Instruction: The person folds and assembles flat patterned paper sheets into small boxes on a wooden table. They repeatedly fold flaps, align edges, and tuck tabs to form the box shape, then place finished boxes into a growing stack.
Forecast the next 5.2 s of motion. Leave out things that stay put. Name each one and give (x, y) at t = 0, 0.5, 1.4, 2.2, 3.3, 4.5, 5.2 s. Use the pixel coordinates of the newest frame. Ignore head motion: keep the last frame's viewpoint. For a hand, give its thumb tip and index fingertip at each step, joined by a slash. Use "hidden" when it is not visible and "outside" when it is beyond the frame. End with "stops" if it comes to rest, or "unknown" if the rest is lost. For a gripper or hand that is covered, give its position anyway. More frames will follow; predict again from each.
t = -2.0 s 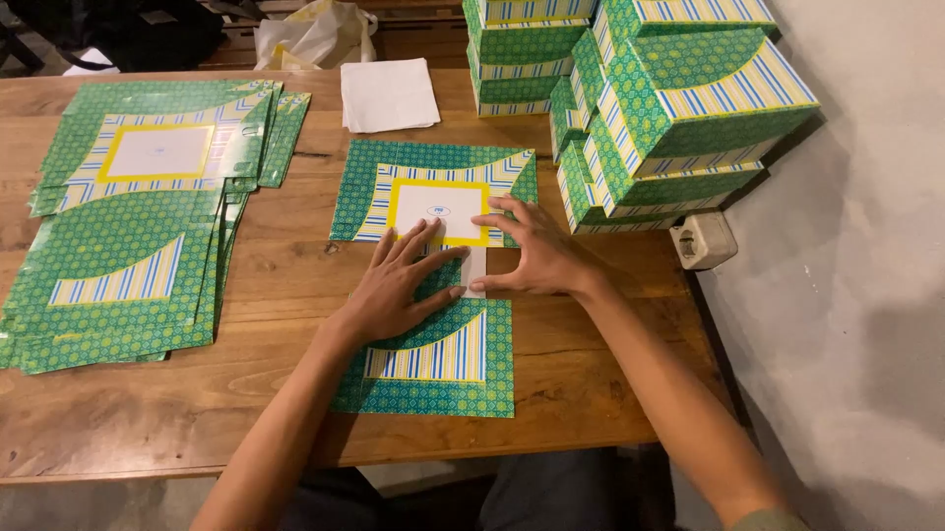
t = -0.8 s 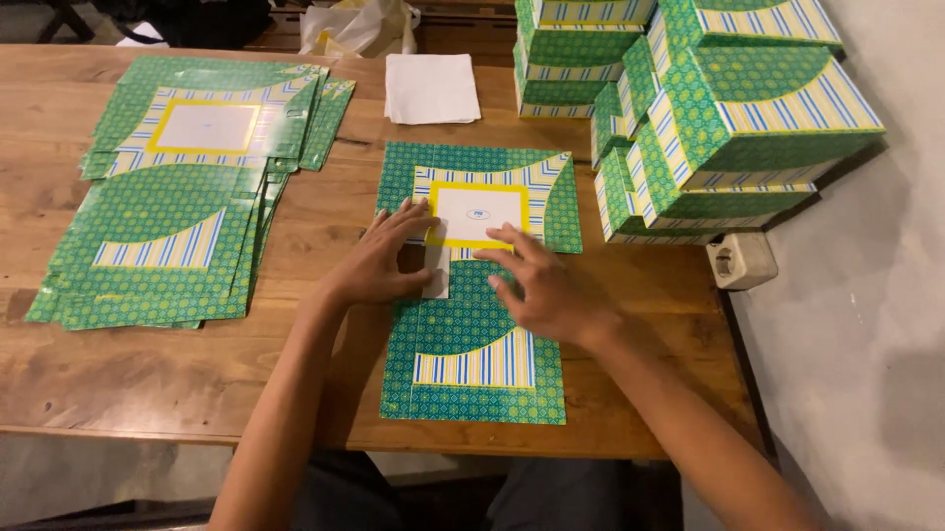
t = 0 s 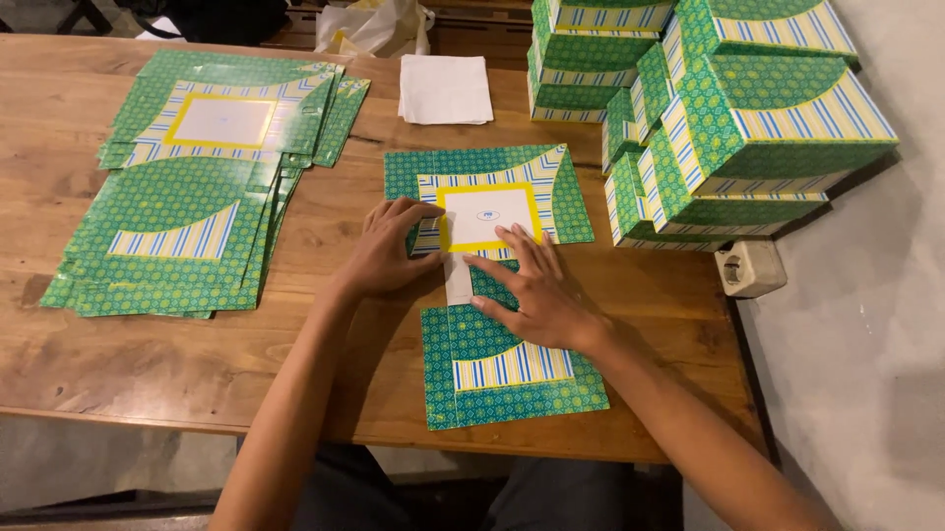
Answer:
green patterned cardboard box blank: (498, 280) (500, 282) (499, 281) (499, 281) (500, 278) (501, 280) (478, 271)
left hand: (443, 262)/(440, 215) (445, 297)/(443, 221) (446, 267)/(447, 214) (455, 314)/(454, 223) (452, 278)/(450, 224) (452, 278)/(454, 225) (429, 255)/(425, 238)
right hand: (472, 300)/(467, 260) (473, 299)/(468, 259) (474, 298)/(468, 258) (473, 298)/(468, 259) (476, 298)/(467, 258) (481, 299)/(476, 261) (555, 266)/(546, 252)

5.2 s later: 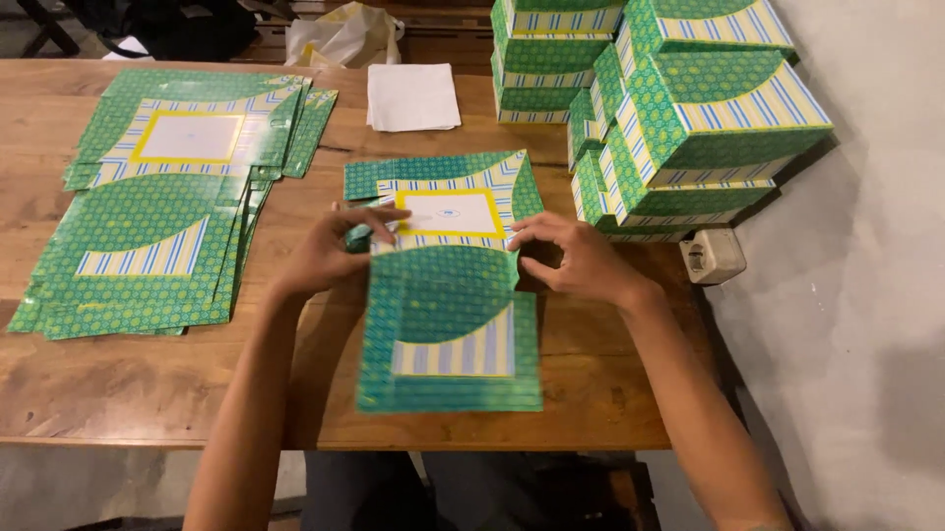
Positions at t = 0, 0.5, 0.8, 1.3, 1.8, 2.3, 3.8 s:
green patterned cardboard box blank: (446, 273) (446, 248) (449, 292) (453, 300) (456, 295) (458, 296) (451, 282)
left hand: (397, 259)/(393, 243) (367, 211)/(374, 184) (393, 238)/(393, 226) (391, 243)/(363, 223) (402, 226)/(377, 200) (432, 267)/(431, 233) (470, 347)/(475, 250)
right hand: (521, 264)/(511, 250) (534, 225)/(529, 217) (524, 241)/(531, 239) (515, 260)/(526, 270) (510, 259)/(522, 260) (498, 286)/(491, 244) (524, 239)/(510, 237)

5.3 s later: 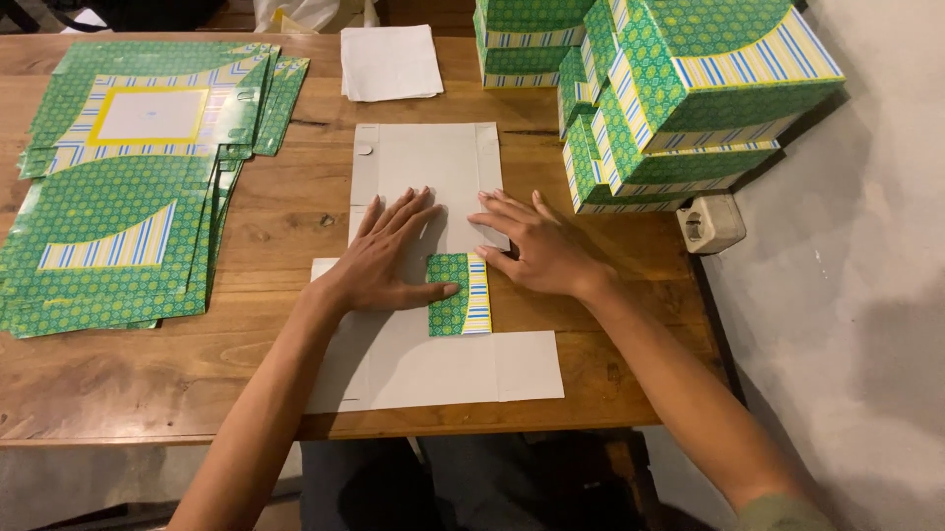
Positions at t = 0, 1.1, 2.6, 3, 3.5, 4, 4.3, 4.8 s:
left hand: (454, 300)/(442, 212) (454, 298)/(442, 210) (453, 297)/(442, 210) (453, 296)/(442, 209) (455, 298)/(442, 209) (453, 296)/(441, 210) (453, 296)/(441, 211) (389, 282)/(358, 201)
right hand: (477, 251)/(467, 222) (474, 337)/(470, 212) (471, 335)/(471, 211) (468, 288)/(471, 215) (473, 265)/(471, 215) (469, 318)/(466, 219) (467, 347)/(456, 223) (470, 269)/(462, 228)

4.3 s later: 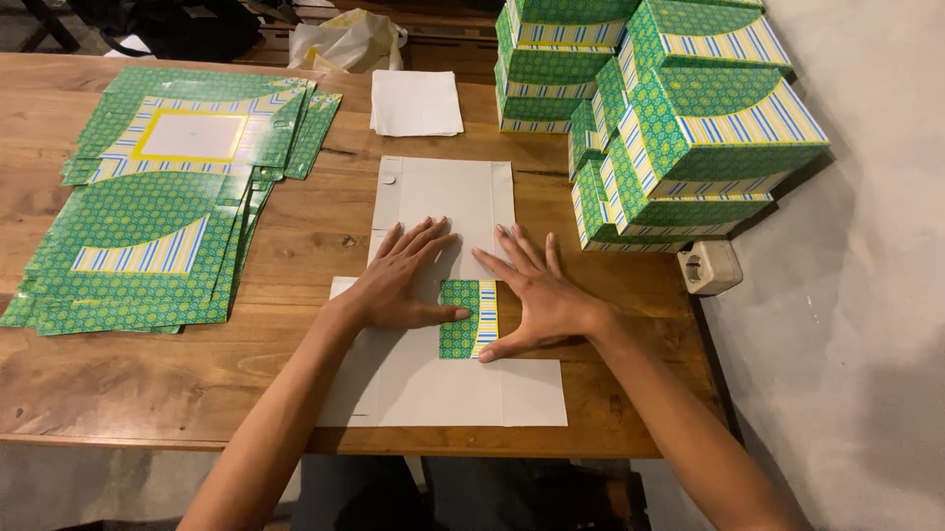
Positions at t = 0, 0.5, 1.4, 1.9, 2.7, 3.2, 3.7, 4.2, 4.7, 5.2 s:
green patterned cardboard box blank: (443, 285) (442, 285) (444, 280) (466, 272) stops
left hand: (465, 320)/(457, 240) (405, 303)/(380, 226) (383, 287)/(366, 256) (427, 298)/(429, 266) (424, 280)/(426, 241) (424, 332)/(427, 231) (421, 276)/(422, 228) (426, 321)/(422, 232) (430, 342)/(428, 229) (422, 277)/(423, 228)
right hand: (477, 369)/(472, 252) (482, 295)/(476, 256) (448, 321)/(448, 274) (473, 274)/(467, 264) (466, 302)/(463, 261) stops

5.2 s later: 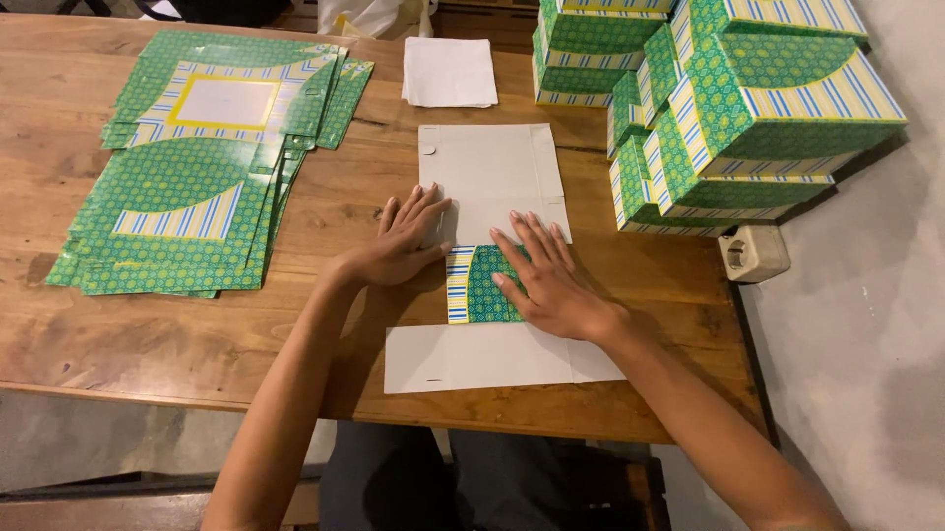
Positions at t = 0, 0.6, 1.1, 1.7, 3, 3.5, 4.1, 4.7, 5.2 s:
green patterned cardboard box blank: (498, 249) (498, 249) (498, 249) (497, 249) (495, 252) (493, 252) (460, 221) (488, 170) (500, 261)
left hand: (451, 251)/(452, 203) (455, 281)/(455, 209) (460, 324)/(459, 208) (444, 250)/(453, 201) (460, 281)/(468, 245) (466, 229)/(465, 220) (378, 151)/(375, 148) (395, 173)/(405, 168) (296, 178)/(417, 170)
right hand: (495, 278)/(492, 236) (497, 278)/(492, 234) (497, 279)/(492, 235) (495, 278)/(492, 235) (496, 275)/(490, 241) (516, 257)/(492, 248) (512, 295)/(496, 254) (584, 183)/(593, 191) (575, 204)/(554, 209)

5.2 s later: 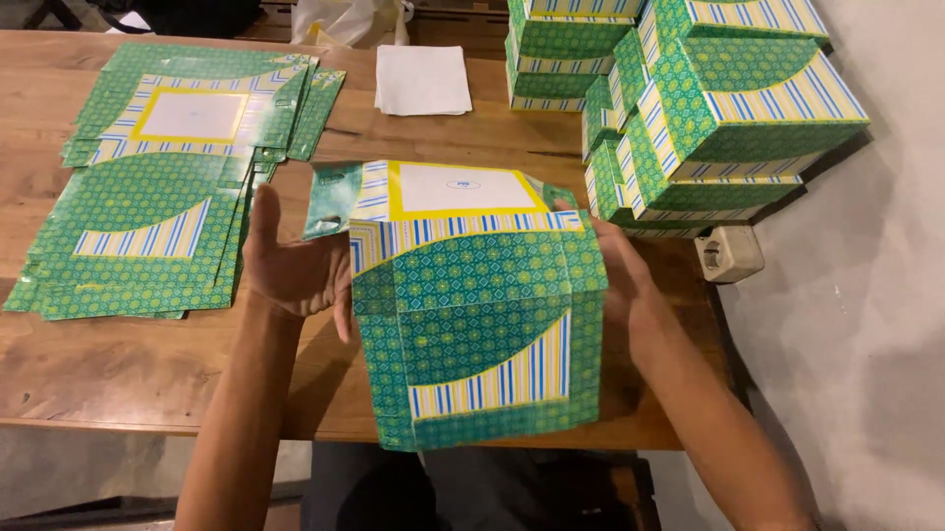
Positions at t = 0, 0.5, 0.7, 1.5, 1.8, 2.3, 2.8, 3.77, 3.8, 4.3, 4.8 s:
green patterned cardboard box blank: (472, 273) (448, 309) (452, 314) (452, 316) (453, 317) (452, 325) (442, 354) stops
left hand: (253, 195)/(383, 183) (334, 166)/(347, 171) (357, 212)/(324, 191) (433, 243)/(436, 218) (454, 275)/(460, 226) (460, 292)/(464, 235) (481, 310)/(467, 228) stops
right hand: (547, 212)/(528, 216) (528, 225)/(531, 236) (524, 233)/(564, 258) (504, 257)/(497, 249) (500, 262)/(496, 252) (492, 290)/(500, 218) (486, 333)/(485, 235) (488, 269)/(484, 231) (490, 266)/(485, 230) (489, 267)/(491, 225) (485, 328)/(485, 221)

